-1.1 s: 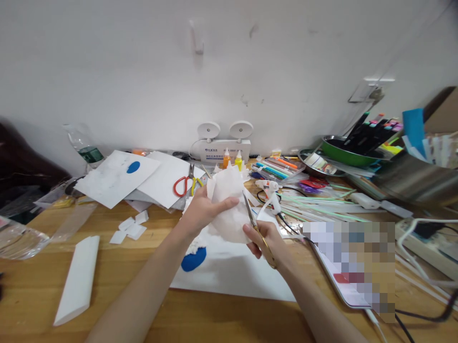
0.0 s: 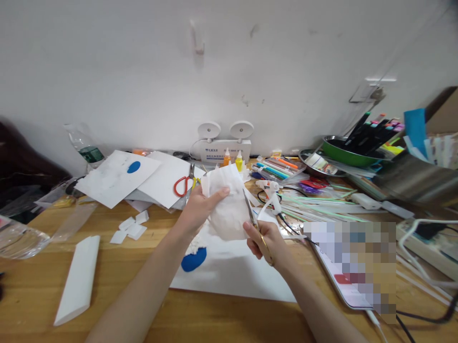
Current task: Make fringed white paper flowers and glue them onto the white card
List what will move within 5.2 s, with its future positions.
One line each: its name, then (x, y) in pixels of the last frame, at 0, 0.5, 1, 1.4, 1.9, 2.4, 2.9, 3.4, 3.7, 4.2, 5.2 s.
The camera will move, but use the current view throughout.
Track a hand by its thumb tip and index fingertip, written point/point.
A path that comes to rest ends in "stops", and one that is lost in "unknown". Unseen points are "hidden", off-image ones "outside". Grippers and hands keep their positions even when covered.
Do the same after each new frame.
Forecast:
white tissue paper sheet: (228, 203) (227, 202) (227, 203) (230, 207) (235, 211) (236, 214) (236, 212) (236, 210) (235, 211) (234, 211) (239, 222)
left hand: (230, 188)/(227, 182) (229, 188)/(226, 182) (229, 188)/(227, 182) (233, 192)/(230, 187) (240, 200)/(237, 194) (242, 201)/(239, 196) (237, 194)/(237, 194) (236, 194)/(236, 192) (235, 193)/(235, 191) (234, 193)/(233, 191) (242, 202)/(239, 202)
right hand: (242, 222)/(254, 244) (241, 222)/(253, 245) (242, 223)/(254, 246) (247, 224)/(255, 247) (245, 224)/(253, 239) (245, 221)/(254, 237) (246, 218)/(256, 236) (247, 217)/(256, 238) (247, 217)/(257, 238) (246, 218)/(258, 239) (251, 217)/(258, 237)

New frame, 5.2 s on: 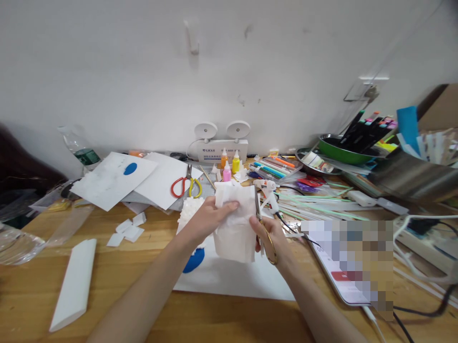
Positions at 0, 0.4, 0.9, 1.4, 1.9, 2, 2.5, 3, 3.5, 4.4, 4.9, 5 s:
white tissue paper sheet: (235, 222) (237, 222) (238, 221) (238, 221) (238, 220) (239, 221) (239, 222) (239, 221) (238, 221) (200, 186) (204, 185) (205, 185)
gold-handled scissors: (261, 226) (262, 224) (263, 223) (263, 222) (264, 223) (264, 223) (264, 223) (264, 221) (263, 219) (253, 224) (250, 232) (251, 232)
left hand: (238, 202)/(236, 202) (235, 199)/(235, 199) (235, 199)/(235, 199) (235, 199)/(235, 197) (235, 200)/(235, 198) (235, 200)/(235, 198) (236, 199)/(238, 198) (236, 198)/(238, 200) (235, 198)/(235, 198) (187, 169)/(192, 166) (190, 169)/(195, 165) (193, 170)/(198, 166)
right hand: (248, 217)/(255, 237) (249, 215)/(254, 235) (250, 213)/(259, 235) (250, 214)/(258, 234) (252, 215)/(257, 234) (253, 214)/(257, 235) (254, 213)/(259, 235) (252, 213)/(259, 235) (249, 214)/(259, 235) (239, 227)/(242, 232) (236, 235)/(239, 242) (236, 234)/(240, 242)

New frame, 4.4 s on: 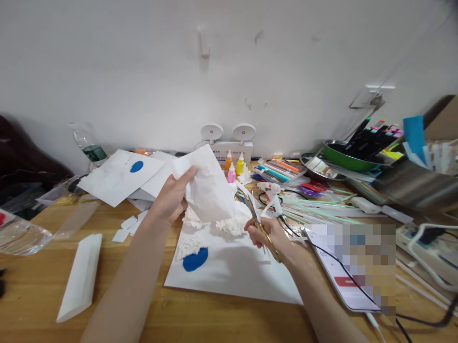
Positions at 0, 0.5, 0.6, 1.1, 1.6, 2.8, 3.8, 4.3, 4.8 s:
white tissue paper sheet: (208, 185) (211, 185) (213, 185) (214, 186) (214, 185) (212, 185) (223, 193) stops
left hand: (196, 168)/(201, 166) (199, 168)/(204, 164) (202, 169)/(206, 166) (204, 169)/(208, 166) (203, 169)/(207, 165) (201, 169)/(206, 166) (217, 174)/(217, 172) stops
right hand: (245, 227)/(246, 233) (242, 235)/(244, 242) (242, 234)/(245, 242) (242, 232)/(247, 243) (243, 230)/(246, 244) (239, 230)/(249, 245) (245, 229)/(247, 245) (246, 226)/(247, 243) (244, 226)/(248, 242)

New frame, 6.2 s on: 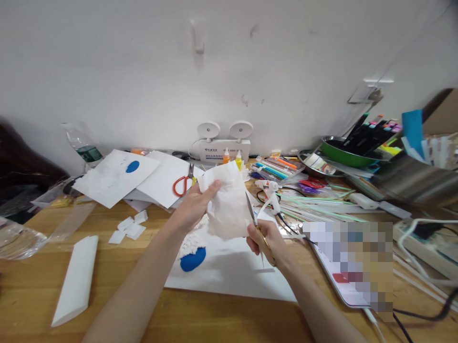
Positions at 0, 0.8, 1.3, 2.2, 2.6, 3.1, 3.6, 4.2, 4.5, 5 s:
white tissue paper sheet: (227, 200) (226, 199) (224, 199) (232, 208) (232, 207) (230, 206) (235, 210) (239, 216) stops
gold-handled scissors: (257, 228) (257, 226) (255, 225) (260, 224) (259, 223) (258, 222) (262, 224) stops
left hand: (222, 181)/(224, 177) (221, 180)/(223, 178) (219, 179)/(222, 177) (231, 189)/(234, 188) (229, 188)/(232, 189) (228, 186)/(231, 185) (233, 191)/(235, 189) (239, 196)/(241, 196) (237, 195)/(239, 194) (235, 194)/(238, 196)
right hand: (246, 224)/(250, 241) (246, 221)/(251, 240) (242, 222)/(249, 239) (249, 220)/(256, 239) stops

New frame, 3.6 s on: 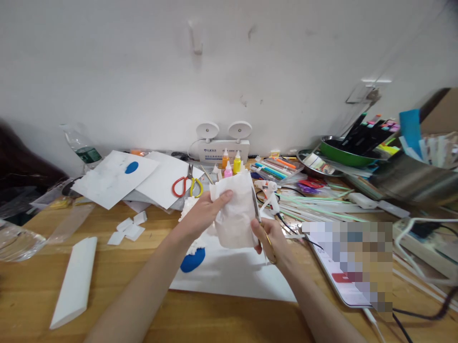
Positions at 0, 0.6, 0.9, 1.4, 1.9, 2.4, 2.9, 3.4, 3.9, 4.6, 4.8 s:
white tissue paper sheet: (234, 211) (238, 217) (237, 217) (238, 216) (236, 215) (239, 220) (240, 223) (240, 221) (223, 194) (208, 178) (209, 180)
gold-handled scissors: (260, 224) (262, 224) (262, 223) (262, 221) (261, 220) (264, 222) (265, 221) (265, 218) (265, 218) (253, 231) (253, 231)
left hand: (231, 191)/(234, 190) (237, 197)/(239, 196) (235, 196)/(237, 194) (234, 195)/(237, 196) (233, 194)/(236, 193) (241, 200)/(244, 205) (244, 202)/(247, 208) (241, 201)/(240, 202) (218, 180)/(218, 177) (199, 168)/(200, 166) (202, 170)/(202, 168)
right hand: (249, 218)/(257, 239) (251, 220)/(259, 238) (250, 218)/(259, 238) (249, 217)/(257, 237) (247, 216)/(257, 239) (252, 217)/(258, 239) (254, 215)/(259, 237) (253, 213)/(262, 236) (254, 212)/(248, 227) (240, 228)/(240, 240) (239, 230)/(243, 241)

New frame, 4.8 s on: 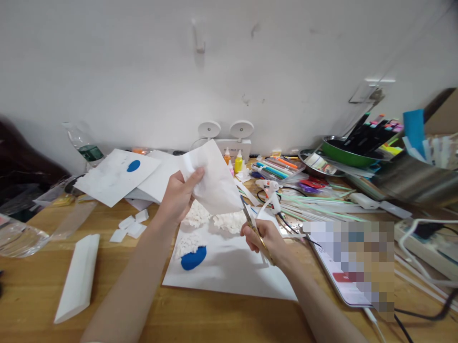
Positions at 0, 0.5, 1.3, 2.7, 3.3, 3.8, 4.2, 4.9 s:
white tissue paper sheet: (211, 178) (212, 178) (211, 177) (220, 185) (220, 185) (220, 185) (220, 184) (230, 192)
left hand: (205, 168)/(205, 166) (205, 168)/(205, 167) (204, 167)/(204, 166) (214, 174)/(214, 172) (215, 174)/(216, 173) (215, 173)/(215, 172) (214, 173)/(215, 172) (225, 181)/(229, 179)

